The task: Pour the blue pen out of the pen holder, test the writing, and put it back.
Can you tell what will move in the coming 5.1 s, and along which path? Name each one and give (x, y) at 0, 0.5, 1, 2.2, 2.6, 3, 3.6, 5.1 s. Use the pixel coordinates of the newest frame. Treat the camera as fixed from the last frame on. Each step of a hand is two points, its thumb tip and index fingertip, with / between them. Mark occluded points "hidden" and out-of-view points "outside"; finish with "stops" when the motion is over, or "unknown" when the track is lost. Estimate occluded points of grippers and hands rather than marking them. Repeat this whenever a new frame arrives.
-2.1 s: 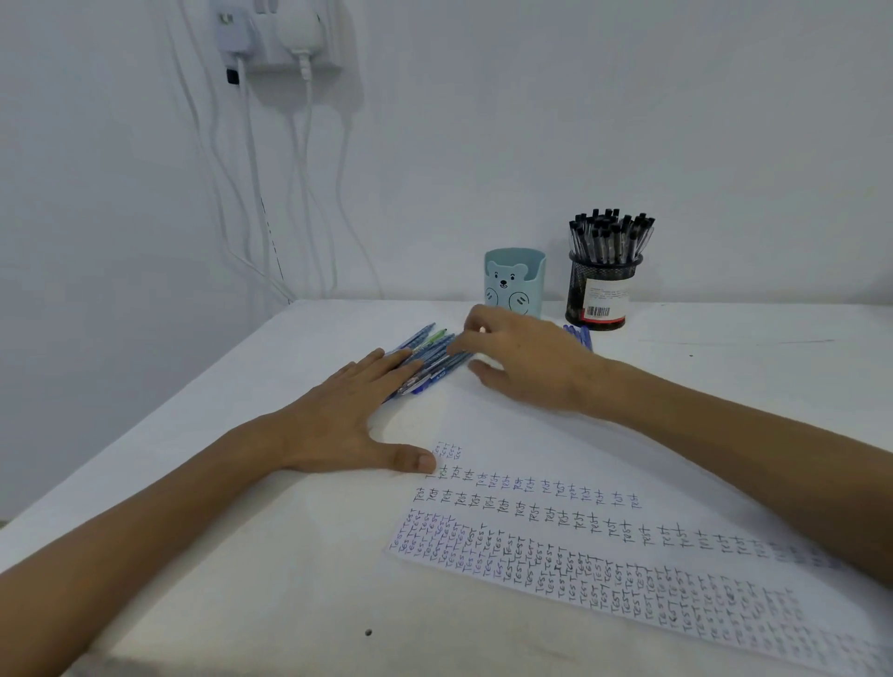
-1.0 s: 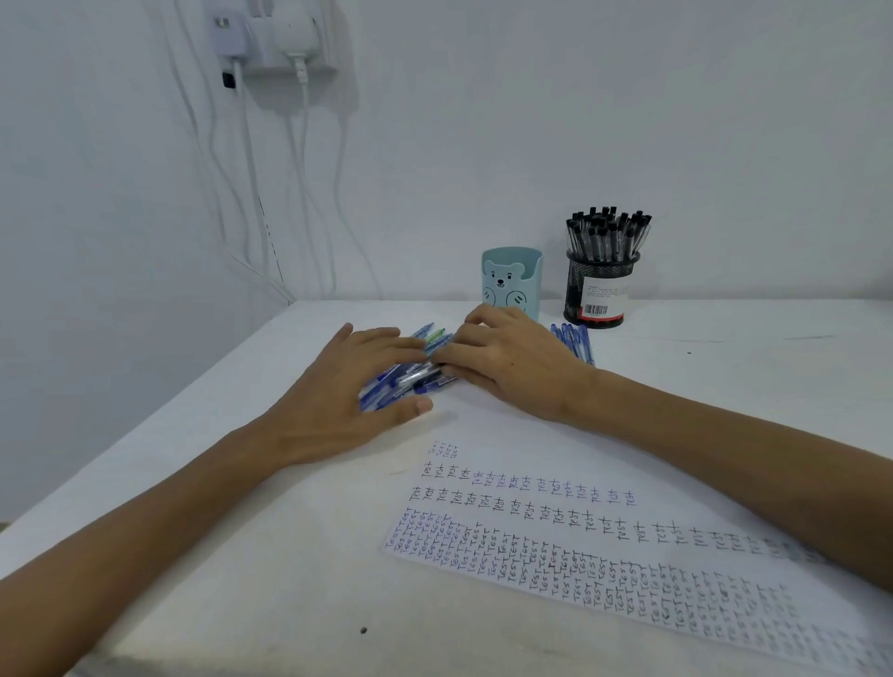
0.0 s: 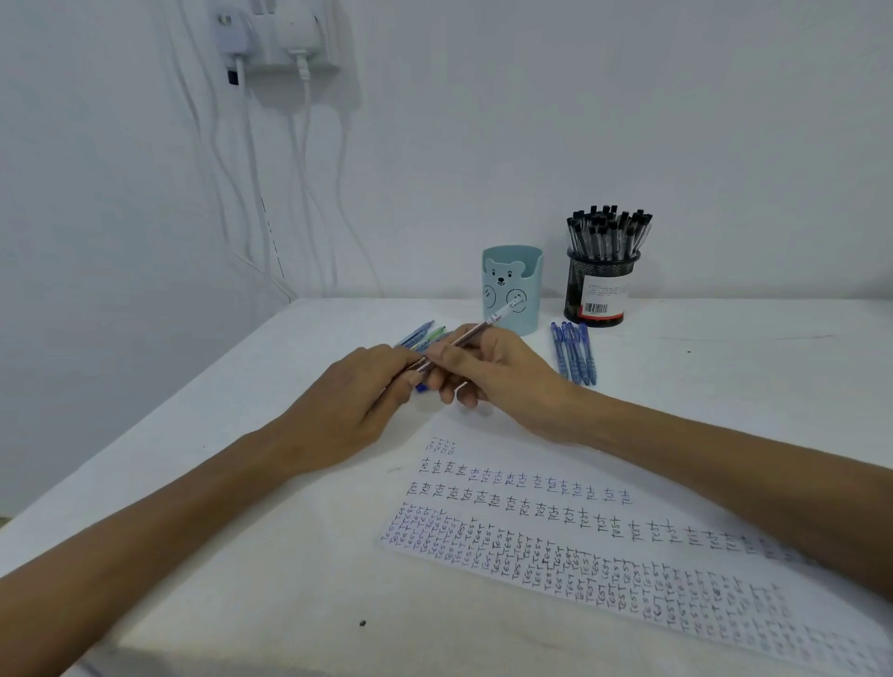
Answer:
clear gray pen: (472, 332) (498, 359) (493, 363) (498, 378) (497, 379) (499, 375) (498, 372) (534, 319)
left hand: (414, 372)/(420, 387) (445, 457)/(403, 420) (448, 471)/(412, 422) (450, 478)/(413, 423) (449, 478)/(413, 425) (451, 479)/(415, 425) (449, 481)/(415, 425) (411, 385)/(415, 382)
right hand: (435, 346)/(429, 369) (466, 388)/(472, 403) (466, 396)/(472, 407) (468, 426)/(478, 431) (467, 422)/(481, 431) (467, 420)/(481, 429) (471, 412)/(487, 418) (525, 302)/(527, 331)

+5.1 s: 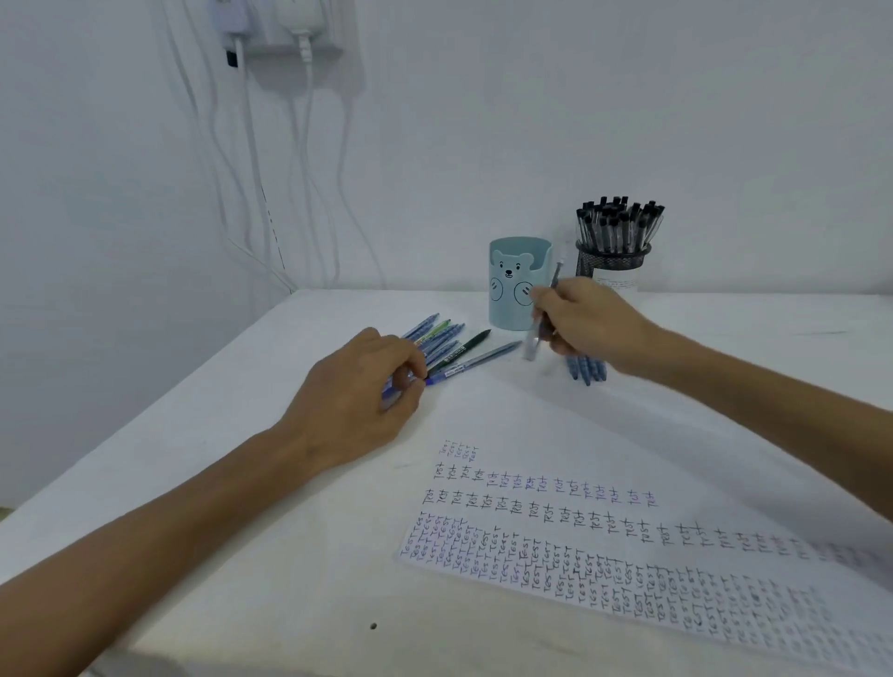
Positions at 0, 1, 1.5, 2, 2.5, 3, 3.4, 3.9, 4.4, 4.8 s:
clear gray pen: (544, 313) hidden hidden hidden (547, 341) stops
blue ballpoint pen: (474, 362) (460, 347) (473, 353) (531, 339) (515, 371) (510, 383) (509, 379) (509, 380) (509, 378) (532, 356)
left hand: (418, 380)/(422, 377) (414, 384)/(413, 374) (438, 407)/(437, 393) (448, 482)/(464, 398) (447, 484)/(461, 401) (446, 484)/(460, 401) (448, 483)/(461, 401) (446, 482)/(463, 401) (446, 483)/(463, 402) (447, 470)/(461, 399)
right hand: (534, 295)/(536, 325) (484, 335)/(484, 334) (444, 376)/(504, 358) (482, 353)/(495, 380) (480, 425)/(484, 433) (474, 432)/(478, 441) (478, 432)/(486, 439) (476, 430)/(486, 435) (479, 425)/(490, 432) (481, 364)/(474, 355)

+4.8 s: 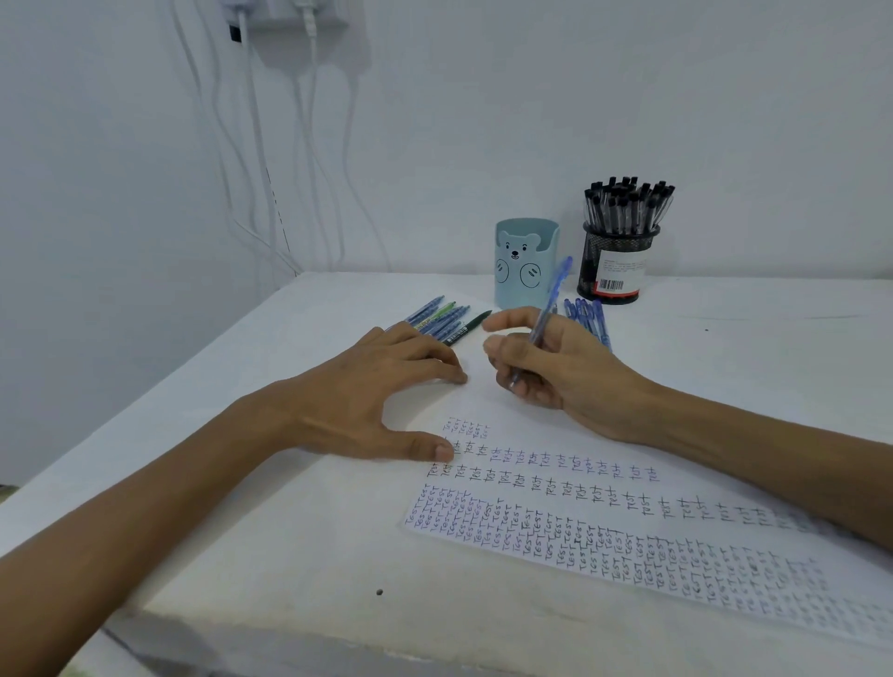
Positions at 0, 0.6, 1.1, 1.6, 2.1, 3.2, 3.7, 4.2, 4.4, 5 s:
blue ballpoint pen: (541, 321) (549, 297) (575, 312) (553, 343) (558, 317) stops
dark green pen: (469, 327) (469, 327) (469, 327) (469, 327) (459, 328) (520, 354) (516, 356) (518, 355) (517, 353) (531, 333)
left hand: (452, 447)/(466, 379) (448, 429)/(464, 380) (448, 401)/(465, 380) (448, 416)/(463, 382) (452, 439)/(465, 381) (452, 451)/(468, 381) (453, 451)/(467, 382) (454, 450)/(468, 381) (454, 450)/(468, 381) (456, 440)/(467, 381)
right hand: (487, 342)/(480, 334) (531, 278)/(530, 295) (544, 285)/(569, 308) (528, 282)/(542, 277) (483, 313)/(489, 309) (492, 393)/(502, 400) (490, 398)/(500, 403) (491, 391)/(501, 397) (491, 391)/(501, 398) (499, 355)/(516, 372)

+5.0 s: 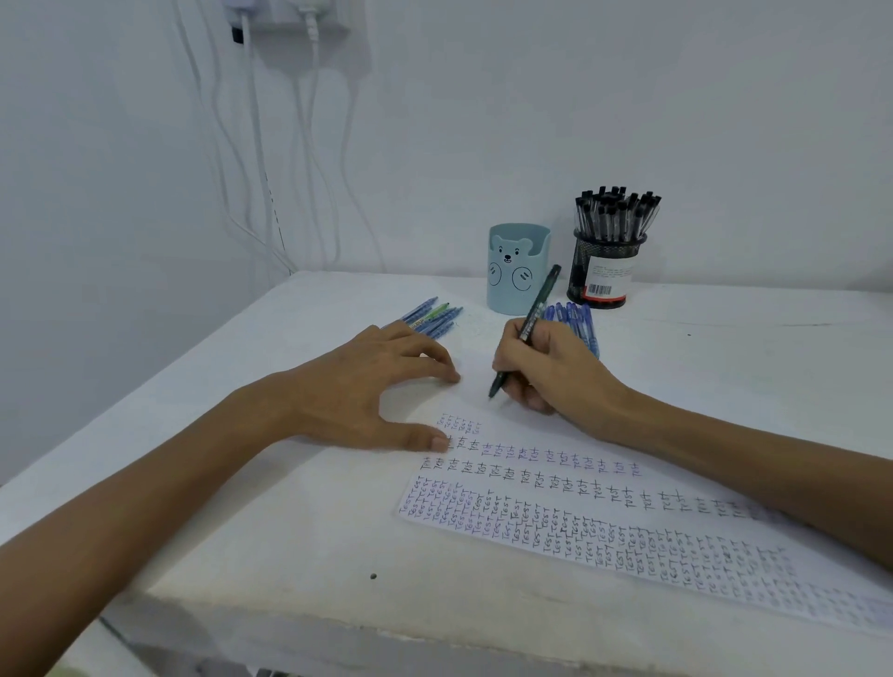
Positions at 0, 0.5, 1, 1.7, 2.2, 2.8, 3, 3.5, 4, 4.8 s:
dark green pen: (525, 331) outside hidden outside hidden hidden hidden hidden hidden hidden
blue ballpoint pen: hidden hidden hidden hidden hidden hidden hidden (419, 337) (466, 290) (505, 277)
left hand: (450, 436)/(460, 379) (626, 388)/(622, 398) outside outside outside (782, 485)/(775, 432) (523, 410)/(527, 374) (440, 429)/(447, 390) (444, 448)/(451, 402) (441, 446)/(451, 401)
right hand: (492, 355)/(508, 371) (732, 385)/(715, 484) unknown

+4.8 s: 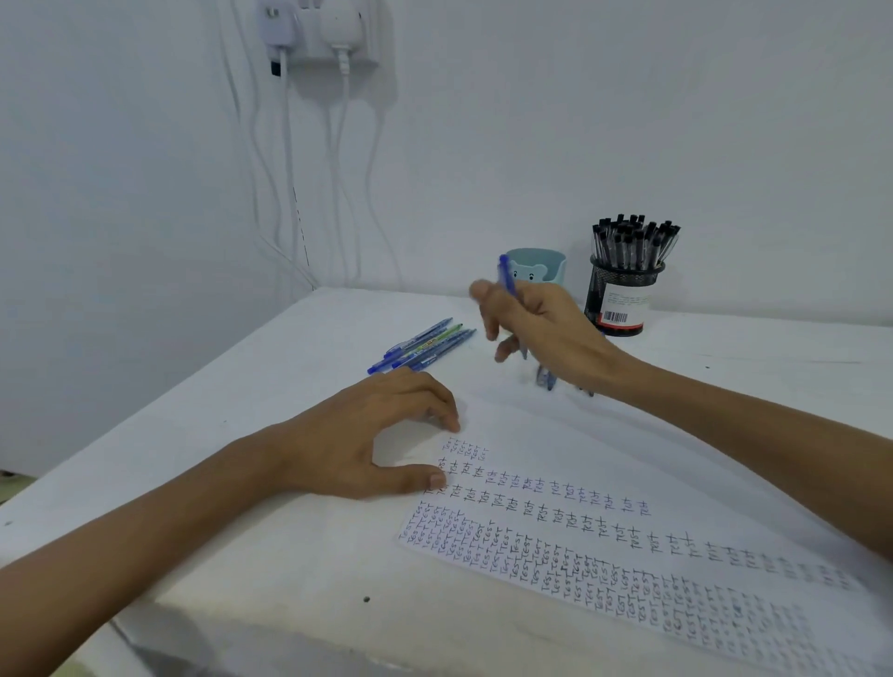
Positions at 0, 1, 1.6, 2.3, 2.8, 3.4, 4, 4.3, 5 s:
blue ballpoint pen: (513, 304) (528, 382) (528, 388) (528, 383) (529, 384) (538, 359) (544, 365) (564, 374) hidden
right hand: (476, 280)/(504, 340) (489, 422)/(486, 424) (492, 433)/(504, 438) (490, 429)/(505, 436) (489, 426)/(506, 434) (505, 353)/(506, 391) (541, 318)/(508, 354) (531, 330)/(537, 352) (475, 338)/(459, 326)

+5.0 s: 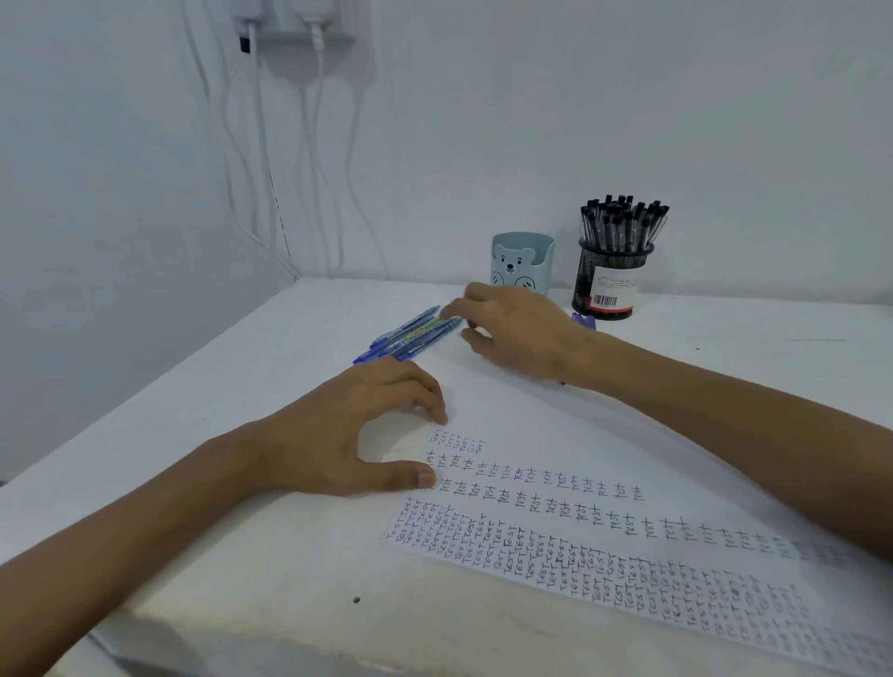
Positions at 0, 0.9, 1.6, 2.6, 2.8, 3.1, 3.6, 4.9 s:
blue ballpoint pen: (430, 339) (477, 316) (485, 278) (545, 300) (535, 326) (518, 359) stops
right hand: (463, 324)/(445, 312) (489, 319)/(504, 311) (476, 286)/(489, 292) (505, 322)/(493, 322) (504, 358)/(514, 374) (482, 395)/(481, 410) (486, 418)/(491, 429) (486, 414)/(495, 424)

